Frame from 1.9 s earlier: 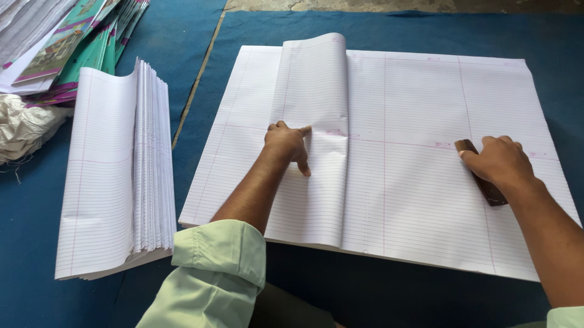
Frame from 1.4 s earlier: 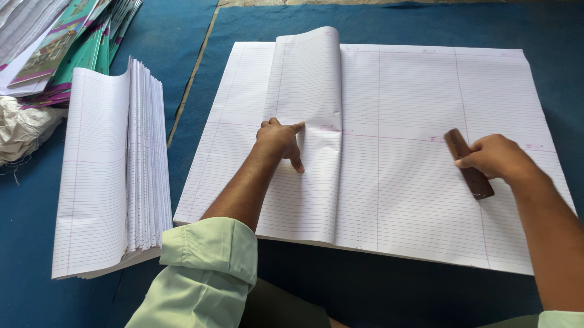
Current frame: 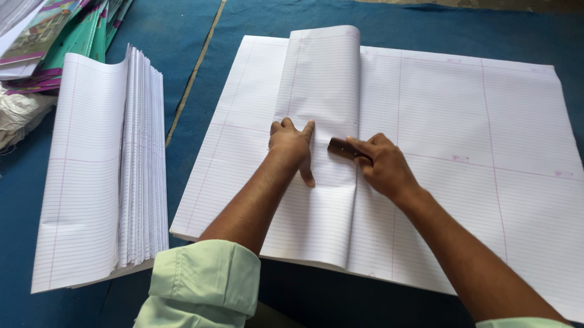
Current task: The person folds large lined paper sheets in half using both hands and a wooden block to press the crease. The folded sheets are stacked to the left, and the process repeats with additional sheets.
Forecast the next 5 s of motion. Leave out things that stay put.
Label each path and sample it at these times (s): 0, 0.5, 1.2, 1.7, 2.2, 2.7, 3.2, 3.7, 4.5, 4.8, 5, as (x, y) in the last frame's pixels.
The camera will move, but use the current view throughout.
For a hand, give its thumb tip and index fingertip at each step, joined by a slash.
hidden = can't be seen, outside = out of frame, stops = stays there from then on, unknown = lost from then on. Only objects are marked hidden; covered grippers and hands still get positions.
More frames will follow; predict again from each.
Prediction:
brown wooden block: (352, 151) (356, 102) (359, 61) (364, 48) (360, 58) (358, 96) (355, 145) (357, 200) (362, 238) (428, 190) (456, 191)
left hand: (309, 189)/(310, 121) (310, 193)/(310, 124) (309, 194)/(310, 127) (309, 193)/(309, 126) (305, 194)/(312, 125) (311, 192)/(309, 124) (315, 185)/(299, 128) (318, 183)/(298, 128) (318, 182)/(300, 131) (314, 170)/(310, 145) (324, 166)/(324, 155)
right hand: (358, 161)/(348, 139) (359, 113)/(355, 92) (361, 73)/(364, 52) (363, 57)/(373, 39) (361, 67)/(365, 48) (357, 106)/(355, 87) (354, 153)/(346, 133) (359, 207)/(342, 189) (371, 241)/(349, 226) (423, 189)/(416, 164) (454, 186)/(452, 162)

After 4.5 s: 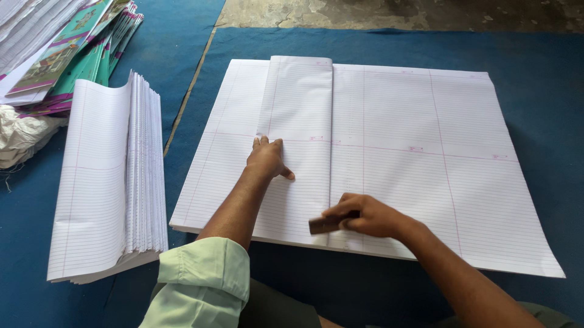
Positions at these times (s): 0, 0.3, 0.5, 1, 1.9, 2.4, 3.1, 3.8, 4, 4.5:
brown wooden block: (334, 222) (387, 180) (411, 179) (412, 172) (419, 178) stops
folded bundle of lined paper: (293, 146) (293, 145) (292, 145) (293, 145) (330, 128) (331, 131) (322, 145) (235, 124) (196, 124) (93, 146)
left hand: (297, 180)/(280, 138) (293, 170)/(290, 149) (301, 166)/(302, 157) (330, 165)/(314, 138) (335, 113)/(337, 113) (303, 115)/(305, 113) (299, 164)/(290, 161) (212, 140)/(206, 133) (172, 140)/(166, 131) (77, 168)/(69, 158)
right hand: (343, 226)/(324, 215) (385, 179)/(379, 160) (411, 176)/(409, 157) (400, 166)/(403, 153) (359, 157)/(355, 163) (364, 157)/(360, 169) (348, 183)/(357, 172) (256, 162)/(268, 146) (218, 163)/(233, 143) (114, 191)/(137, 157)

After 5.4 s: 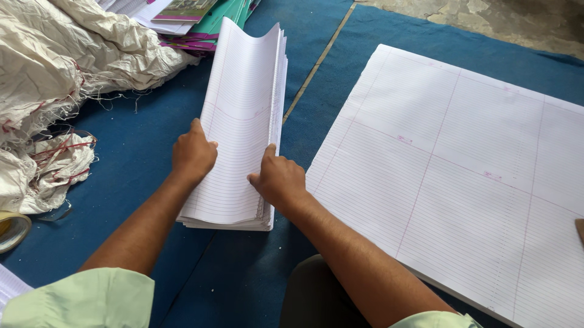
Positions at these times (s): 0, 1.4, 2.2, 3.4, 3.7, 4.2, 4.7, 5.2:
brown wooden block: (580, 231) (580, 231) outside outside outside outside stops
bunch of large lined paper sheets: (511, 184) (511, 184) (511, 184) (504, 191) (515, 194) (510, 192) (509, 192) (538, 201)
left hand: (218, 141)/(198, 122) (381, 171)/(378, 153) (510, 255)/(518, 249) outside outside outside outside outside
right hand: (250, 176)/(275, 151) (423, 166)/(427, 157) outside outside outside outside outside outside

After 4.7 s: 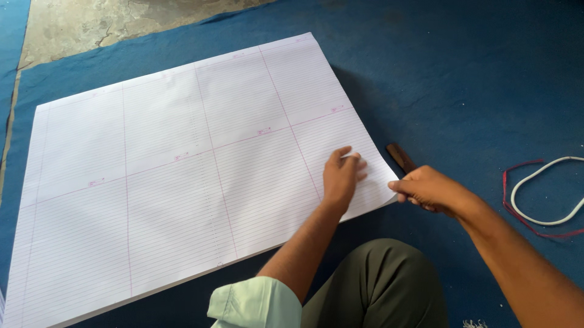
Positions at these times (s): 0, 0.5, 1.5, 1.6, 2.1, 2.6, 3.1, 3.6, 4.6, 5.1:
left hand: (354, 155)/(351, 149) (318, 127)/(322, 131) (297, 115)/(308, 113) (295, 114)/(305, 111) (314, 101)/(314, 107) (331, 107)/(310, 103) (329, 114)/(300, 98) (338, 113)/(325, 108) (336, 112)/(328, 108) (341, 115)/(328, 108)
right hand: (389, 184)/(402, 200) (370, 204)/(390, 214) (381, 216)/(404, 213) (380, 214)/(404, 213) (382, 213)/(407, 214) (382, 213)/(403, 214) stops

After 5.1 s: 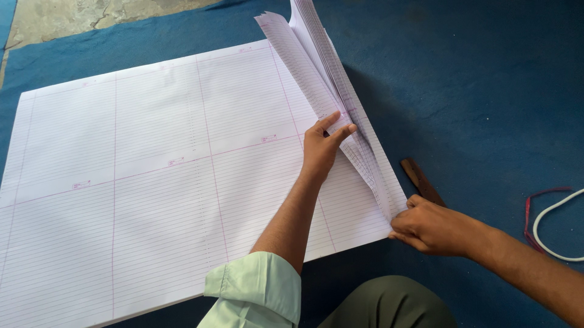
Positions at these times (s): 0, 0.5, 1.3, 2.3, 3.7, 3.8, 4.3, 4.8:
left hand: (354, 126)/(340, 116) (353, 127)/(340, 115) (345, 139)/(326, 102) (357, 127)/(347, 121) (352, 120)/(341, 107) (351, 119)/(339, 106) (347, 121)/(341, 113) (324, 117)/(323, 128)
right hand: (391, 240)/(413, 245) (392, 241)/(414, 244) (392, 242)/(414, 245) (393, 241)/(413, 243) (376, 121)/(377, 131) (380, 133)/(377, 144) (377, 134)/(385, 142) (323, 131)/(331, 140)

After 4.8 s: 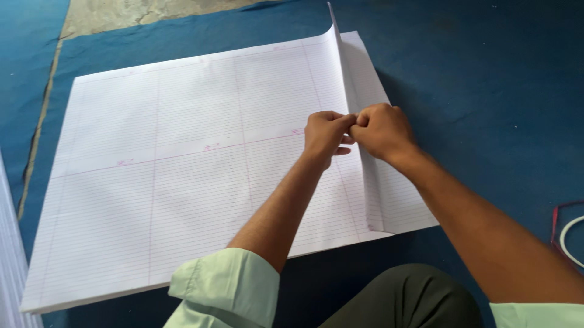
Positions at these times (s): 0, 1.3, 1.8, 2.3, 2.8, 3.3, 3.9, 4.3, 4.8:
bunch of large lined paper sheets: (245, 144) (239, 151) (196, 157) (164, 161) (150, 162) stops
left hand: (355, 115)/(353, 125) (169, 171)/(164, 176) (111, 178)/(103, 179) (72, 184)/(64, 187) (54, 188)/(48, 193) (56, 189)/(48, 194) (48, 190)/(41, 192) (38, 191)/(39, 190) (167, 178)/(160, 169)
right hand: (353, 127)/(360, 137) (250, 161)/(266, 128) (216, 167)/(233, 132) (197, 169)/(215, 135) (193, 170)/(208, 139) (199, 146)/(214, 121) (205, 152)/(214, 123) stops

